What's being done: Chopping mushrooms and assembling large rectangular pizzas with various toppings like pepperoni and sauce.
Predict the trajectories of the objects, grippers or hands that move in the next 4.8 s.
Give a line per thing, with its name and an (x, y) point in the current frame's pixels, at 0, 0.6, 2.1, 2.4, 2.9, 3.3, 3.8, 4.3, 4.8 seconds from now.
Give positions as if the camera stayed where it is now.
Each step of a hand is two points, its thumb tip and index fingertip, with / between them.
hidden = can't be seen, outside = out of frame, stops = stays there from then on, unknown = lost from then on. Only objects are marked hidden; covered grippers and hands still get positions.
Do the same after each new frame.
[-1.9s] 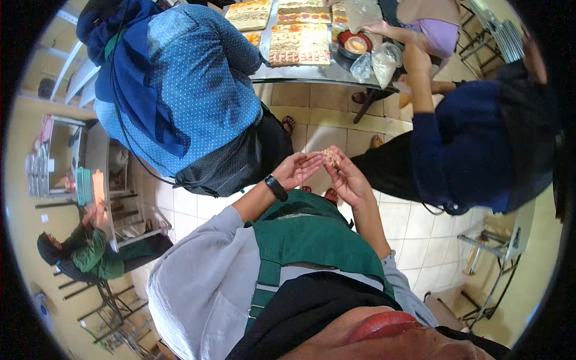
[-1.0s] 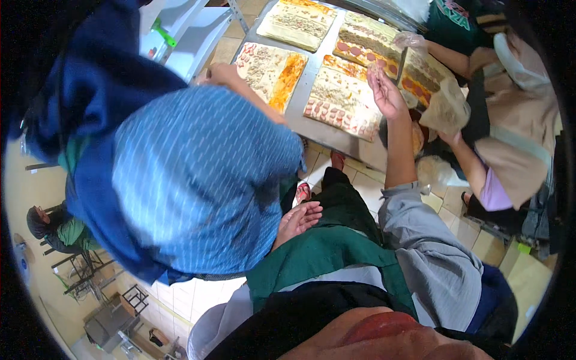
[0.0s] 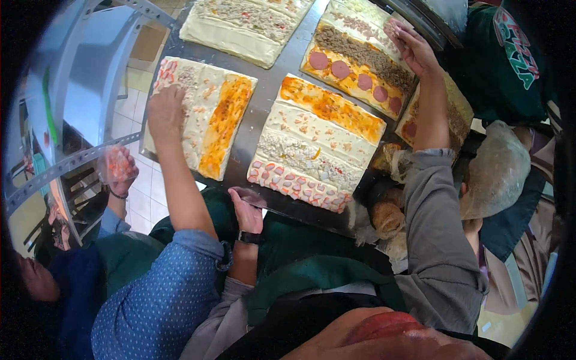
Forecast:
first handful of chopped mushrooms: (395, 31) (377, 35) (411, 56) (411, 66) (414, 58) (404, 56) (399, 55) (412, 62) (423, 68)
left hand: (228, 190)/(243, 187) (225, 197)/(239, 194) (219, 193)/(238, 188) (167, 120)/(162, 126) (180, 106)/(172, 109) (218, 202)/(239, 195) stops
right hand: (399, 29)/(390, 20) (380, 36)/(376, 32) (416, 61)/(412, 52) (415, 68)/(412, 61) (420, 61)/(418, 53) (409, 56)/(411, 52) (406, 55)/(407, 53) (416, 63)/(415, 59) (424, 68)/(427, 66)

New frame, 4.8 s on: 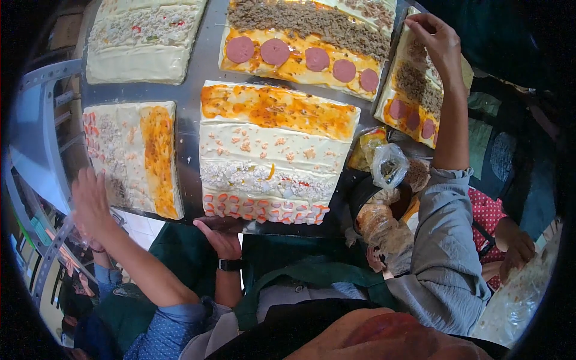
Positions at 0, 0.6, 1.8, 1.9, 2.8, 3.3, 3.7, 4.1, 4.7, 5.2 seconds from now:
first handful of chopped mushrooms: (406, 21) (389, 11) hidden hidden hidden hidden hidden hidden hidden hidden
left hand: (193, 223)/(213, 206) (193, 223)/(215, 205) (195, 224)/(215, 205) (195, 224)/(215, 205) (195, 222)/(214, 203) (212, 187)/(209, 183) outside/(238, 346) outside/(233, 352) (220, 348)/(221, 345) (150, 331)/(149, 327)
right hand: (409, 22)/(412, 18) (396, 5)/(401, 6) outside outside outside (323, 130)/(326, 156) (252, 302)/(256, 300) (235, 336)/(229, 333) (187, 325)/(182, 323) (129, 297)/(127, 293)

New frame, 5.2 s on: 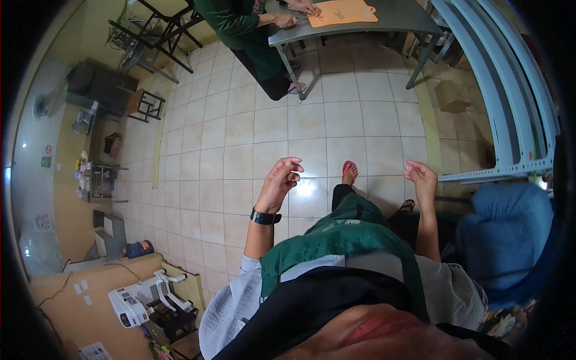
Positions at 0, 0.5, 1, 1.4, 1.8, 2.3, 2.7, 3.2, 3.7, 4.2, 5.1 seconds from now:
left hand: (286, 162)/(296, 161) (288, 96)/(297, 98) (319, 43)/(324, 46) (333, 32)/(335, 34) (331, 33)/(335, 37) (330, 34)/(334, 37) (331, 34)/(334, 35) (330, 34)/(334, 36) (328, 34)/(333, 36) (331, 32)/(333, 34) (348, 23)/(357, 26)
right hand: (409, 167)/(407, 161) (392, 70)/(388, 63) (363, 27)/(357, 19) (353, 18)/(356, 12) (336, 26)/(331, 19) (337, 37)/(330, 32) (346, 23)/(342, 20) (346, 34)/(337, 31) (355, 31)/(344, 30) (350, 25)/(347, 23) (352, 19)/(346, 16)

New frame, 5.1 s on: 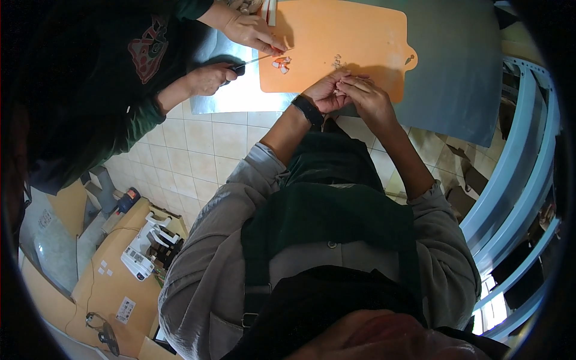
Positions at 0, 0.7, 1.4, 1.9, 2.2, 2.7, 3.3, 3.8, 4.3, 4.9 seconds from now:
second handful of chopped mushrooms: (340, 90) (333, 91) (330, 128) (327, 128) (326, 132) (325, 122) (340, 100) (337, 114) (334, 121) (347, 119)
left hand: (347, 70)/(362, 77) (336, 77)/(349, 80) (338, 114)/(350, 124) (336, 115)/(347, 123) (334, 118)/(345, 125) (332, 106)/(346, 114) (348, 85)/(361, 90) (341, 99)/(352, 102) (338, 105)/(348, 110) (349, 100)/(362, 104)
right hand: (351, 95)/(340, 83) (351, 86)/(340, 75) (328, 83)/(318, 74) (367, 80)/(361, 66) (342, 92)/(337, 75) (359, 95)/(347, 82) (346, 110)/(340, 102) (353, 81)/(350, 70) (366, 99)/(355, 88) (353, 121)/(350, 114)

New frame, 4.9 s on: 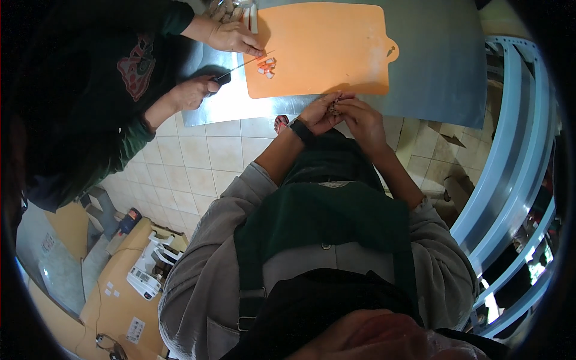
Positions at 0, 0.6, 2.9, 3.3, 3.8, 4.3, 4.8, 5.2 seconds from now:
second handful of chopped mushrooms: (334, 109) hidden (328, 302) (350, 299) (362, 296) (388, 296) (401, 290) (410, 287)
left hand: (336, 91)/(351, 95) (358, 127)/(363, 135) (333, 303)/(330, 305) (356, 299)/(354, 301) (369, 294)/(366, 297) (393, 294)/(393, 296) (406, 287)/(406, 288) (415, 285)/(416, 284)
right hand: (343, 114)/(338, 106) (350, 164)/(352, 157) unknown

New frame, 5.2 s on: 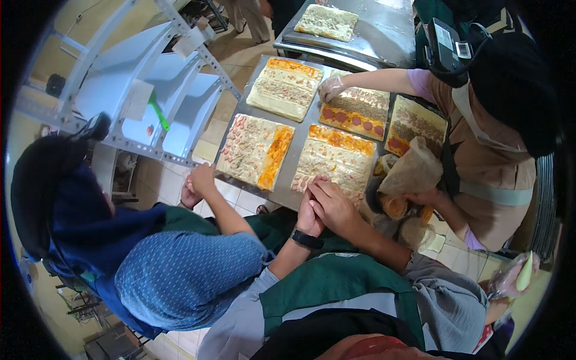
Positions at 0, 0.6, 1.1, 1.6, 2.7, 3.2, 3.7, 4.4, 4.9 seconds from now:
second handful of chopped mushrooms: (314, 198) (334, 152) (346, 120) (342, 126) (340, 142) (338, 144) (333, 138) (356, 115) (370, 102)
left hand: (308, 185)/(320, 176) (323, 135)/(335, 127) (336, 114)/(345, 109) (331, 119)/(340, 114) (331, 136)/(342, 133) (329, 138)/(340, 135) (324, 130)/(334, 126) (367, 108)/(367, 92) (359, 82)/(352, 66)
right hand: (314, 203)/(311, 185) (335, 147)/(333, 141) (352, 113)/(350, 110) (351, 88)/(350, 86) (347, 90)/(342, 86) (344, 91)/(342, 88) (349, 89)/(346, 85) (368, 109)/(357, 104) (367, 93)/(359, 86)

